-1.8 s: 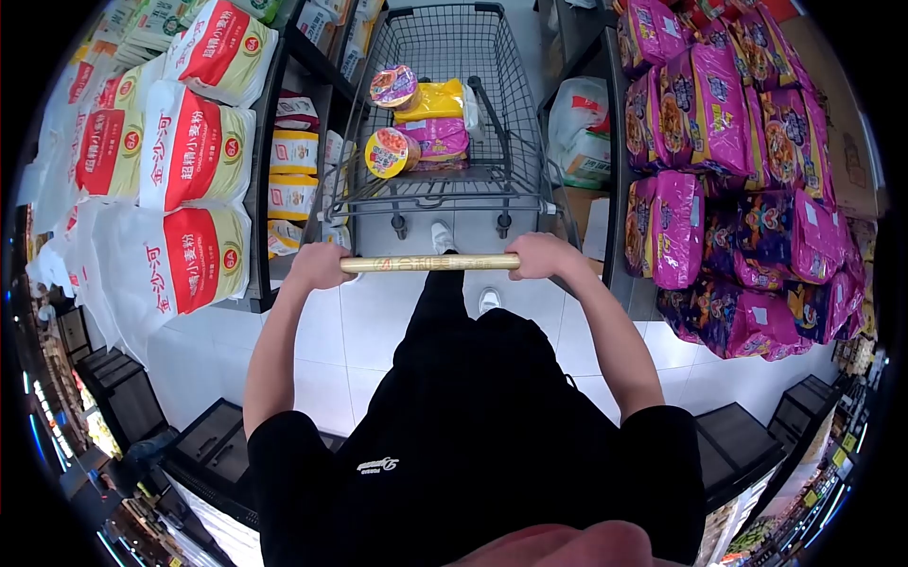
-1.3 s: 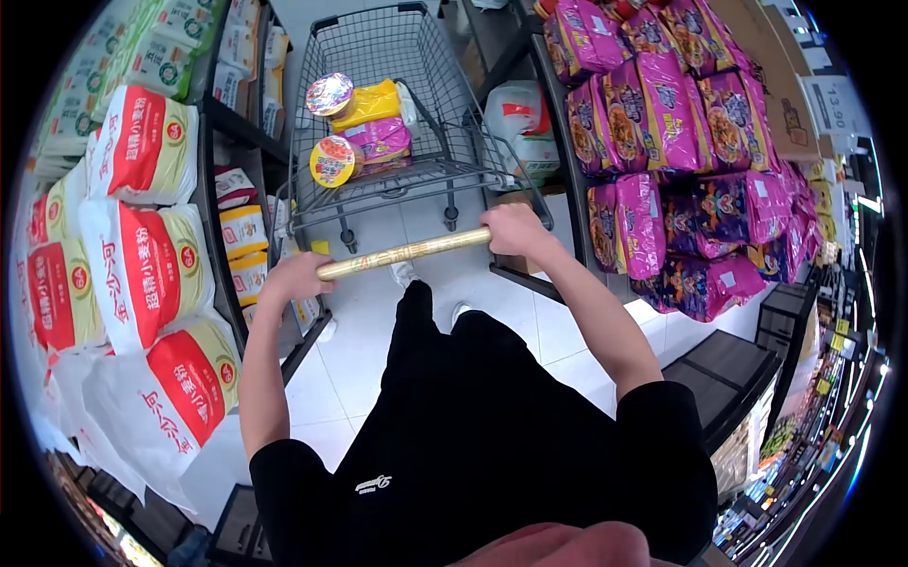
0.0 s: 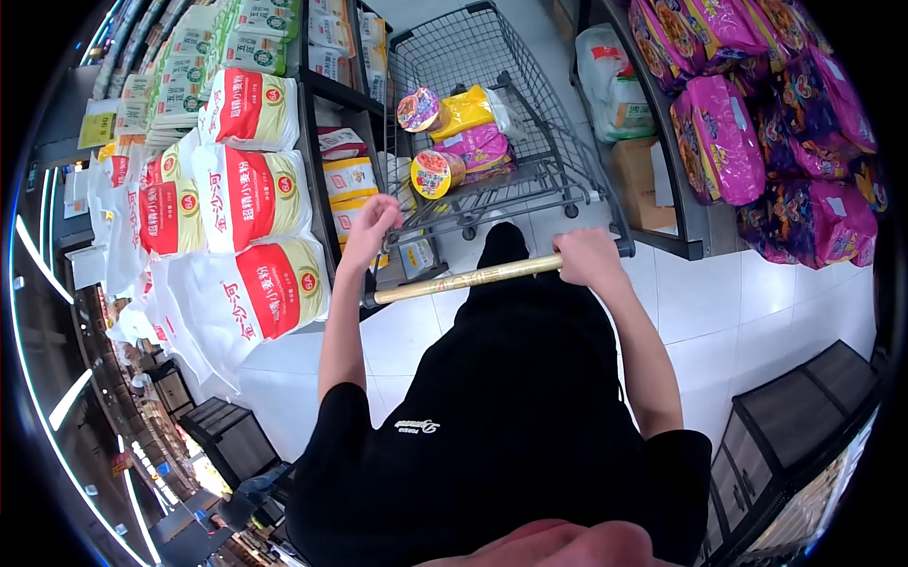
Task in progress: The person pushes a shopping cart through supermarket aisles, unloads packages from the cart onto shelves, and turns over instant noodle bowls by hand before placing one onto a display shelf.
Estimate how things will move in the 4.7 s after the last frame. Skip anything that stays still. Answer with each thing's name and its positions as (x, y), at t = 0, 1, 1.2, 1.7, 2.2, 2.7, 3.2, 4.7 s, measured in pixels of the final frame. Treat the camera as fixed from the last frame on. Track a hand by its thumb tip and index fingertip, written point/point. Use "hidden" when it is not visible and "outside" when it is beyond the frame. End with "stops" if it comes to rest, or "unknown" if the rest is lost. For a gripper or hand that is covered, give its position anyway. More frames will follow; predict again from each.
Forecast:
metal shopping cart: (475, 153) (455, 119) (455, 121) (454, 124) (455, 119) (452, 116) (483, 83) (479, 111)
yellow instant noodle bowl: (434, 173) (426, 160) (429, 159) (451, 136) (459, 98) stops
magenta instant noodle multipack: (477, 150) (477, 150) (477, 150) (477, 150) (477, 150) (464, 142) (476, 145) (446, 129)
left hand: (397, 212)/(399, 204) (429, 160)/(426, 147) (433, 161)/(431, 149) (444, 138)/(440, 137) (457, 120)/(461, 120) (460, 156)/(460, 145) (468, 151)/(459, 137) (425, 126)/(418, 123)
right hand: (570, 264)/(565, 256) (573, 260)/(562, 251) (573, 259)/(561, 250) (572, 258)/(561, 249) (570, 255)/(560, 247) (570, 252)/(559, 244) (569, 254)/(567, 245) (564, 236)/(560, 228)

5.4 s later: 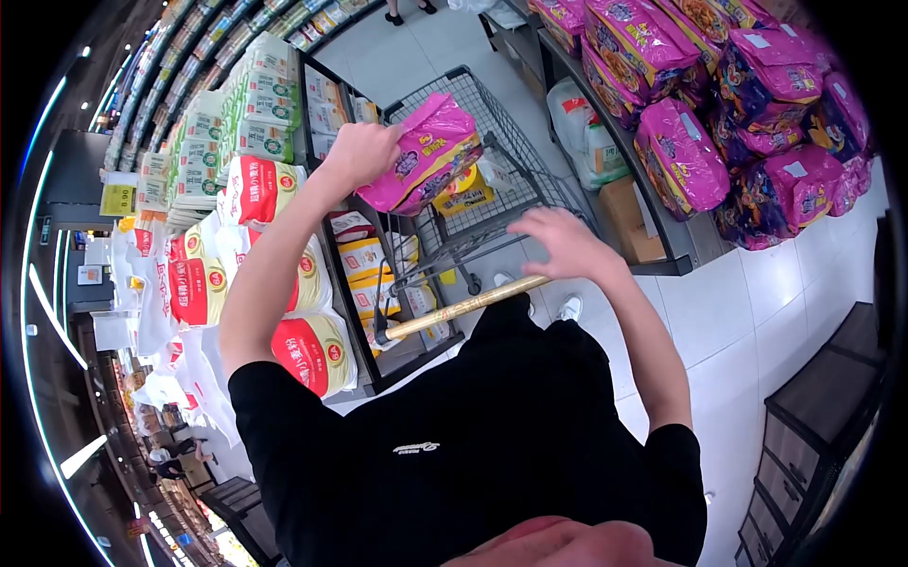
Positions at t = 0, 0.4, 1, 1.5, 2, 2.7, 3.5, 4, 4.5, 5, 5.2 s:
metal shopping cart: (465, 196) (465, 196) (465, 196) (465, 196) (465, 196) (436, 210) (456, 206) (463, 207) (426, 243) (438, 293) (441, 313)
magenta instant noodle multipack: (421, 153) (538, 210) (710, 193) (721, 147) (706, 124) (704, 132) stops
left hand: (395, 145)/(388, 139) (481, 144)/(476, 133) (634, 128)/(630, 120) (712, 202)/(681, 138) (704, 182)/(662, 117) (465, 271)/(466, 268) (470, 306)/(464, 316) (484, 322)/(462, 316) (480, 313)/(458, 311) (496, 368)/(481, 356) (502, 397)/(492, 385)
right hand: (532, 263)/(519, 233) (549, 146)/(547, 135) (746, 156)/(749, 161) (772, 135)/(771, 138) (754, 135)/(763, 120) (574, 253)/(573, 248) (560, 264)/(574, 274) (559, 263)/(571, 270) (557, 252)/(567, 257) (585, 303)/(592, 304) (595, 336)/(602, 337)

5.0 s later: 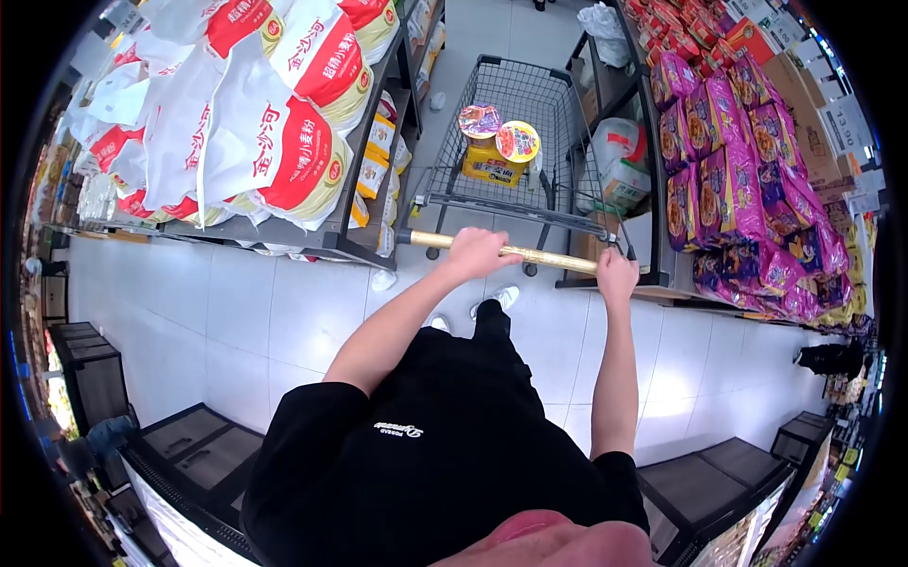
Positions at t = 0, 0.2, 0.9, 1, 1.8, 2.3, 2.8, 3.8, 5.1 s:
metal shopping cart: (514, 163) (507, 180) (536, 269) (543, 272) (519, 280) stops
yellow instant noodle bowl: (518, 142) (518, 142) (518, 142) (518, 142) (515, 270) stops
purple-lidded instant noodle bowl: (480, 122) (480, 122) (480, 122) (480, 122) (480, 122) (480, 122) (467, 218) (478, 218) (519, 254)
yellow noodle package: (492, 163) (492, 163) (492, 163) (492, 163) (492, 163) (492, 163) (492, 163) (489, 242) (551, 212)
white and green pouch: (536, 160) (536, 160) (536, 160) (536, 160) (535, 258) (548, 261) (554, 268) stops
left hand: (520, 261)/(499, 248) (511, 293)/(498, 281) (495, 404)/(502, 391) (498, 409)/(506, 395) (507, 290)/(479, 273) (503, 295)/(489, 277) (471, 234)/(472, 243) (473, 231)/(475, 233) unknown
right hand: (607, 251)/(606, 258) (603, 282)/(604, 288) (599, 329)/(598, 319) (583, 315)/(581, 306) (522, 287)/(543, 264) (549, 273)/(559, 264) (561, 283)/(563, 279) (515, 225)/(513, 219) unknown

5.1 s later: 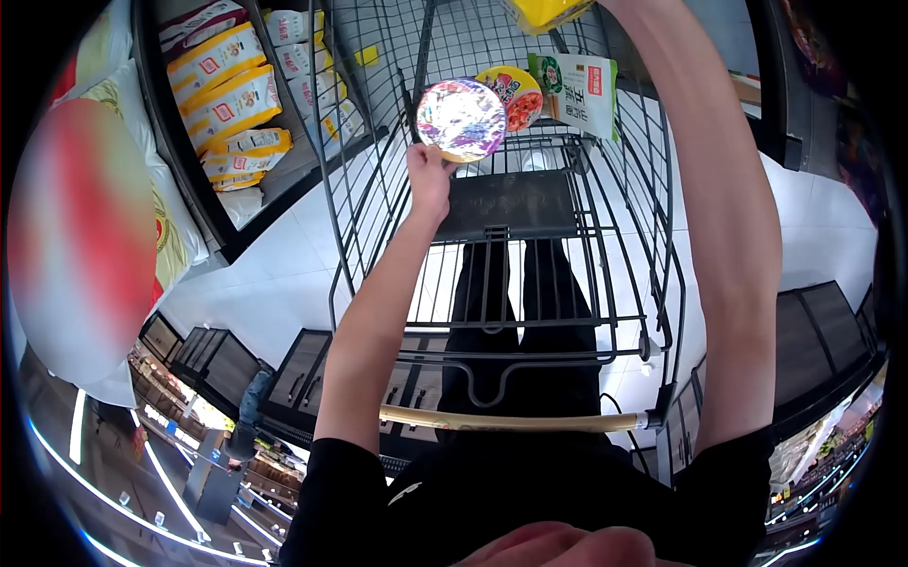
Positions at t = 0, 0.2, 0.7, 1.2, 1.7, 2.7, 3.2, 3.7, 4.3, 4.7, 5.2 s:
purple-lidded instant noodle bowl: (488, 103) (502, 108) (504, 123) (504, 123) hidden hidden hidden hidden hidden hidden hidden
yellow noodle package: (519, 4) outside (126, 467) (290, 504) (400, 480) (298, 466) (243, 424) (205, 393) (186, 376) (157, 357) (134, 330)

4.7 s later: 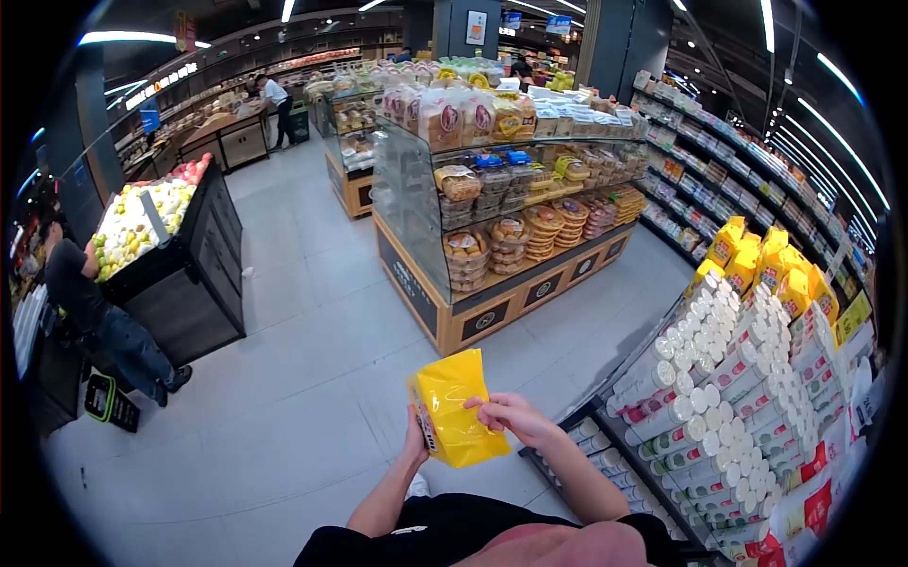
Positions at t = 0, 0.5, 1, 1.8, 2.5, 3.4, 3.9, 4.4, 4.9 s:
yellow noodle package: (457, 410) (525, 338) (583, 284) (659, 239) (720, 253) (721, 263) stops
left hand: (411, 404)/(440, 400) (491, 331)/(510, 340) (563, 285)/(568, 300) (640, 242)/(643, 252) (698, 252)/(701, 260) (703, 255)/(704, 259) (708, 255)/(708, 257) (676, 276)/(673, 274) (623, 338)/(620, 338)
right hand: (481, 410)/(468, 409) (547, 321)/(544, 317) (599, 257)/(595, 257) (669, 207)/(667, 210) (732, 228)/(731, 234) (696, 248)/(695, 250) (691, 262)/(695, 270) (573, 296)/(570, 298) (528, 290)/(527, 292)

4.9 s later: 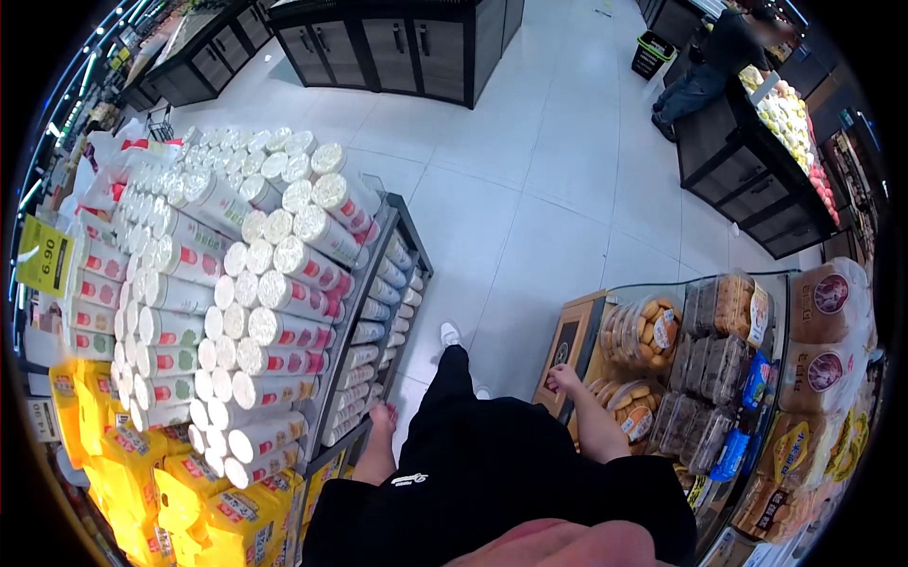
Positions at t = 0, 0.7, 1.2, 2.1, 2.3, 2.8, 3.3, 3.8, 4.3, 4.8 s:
left hand: (382, 399)/(386, 399) (442, 199)/(431, 200) (421, 222)/(423, 227) (328, 118)/(331, 120) (311, 120)/(315, 118) (329, 124)/(335, 125) (296, 108)/(299, 112) (247, 80)/(249, 83) (249, 109)/(252, 110) (176, 98)/(177, 98)
right hand: (549, 371)/(547, 372) (555, 289)/(553, 295) (555, 157)/(554, 162) (450, 93)/(453, 97) (427, 80)/(430, 84) (354, 48)/(354, 50) (349, 52)/(350, 53) (319, 47)/(321, 49) (301, 55)/(302, 56) (232, 65)/(234, 67)

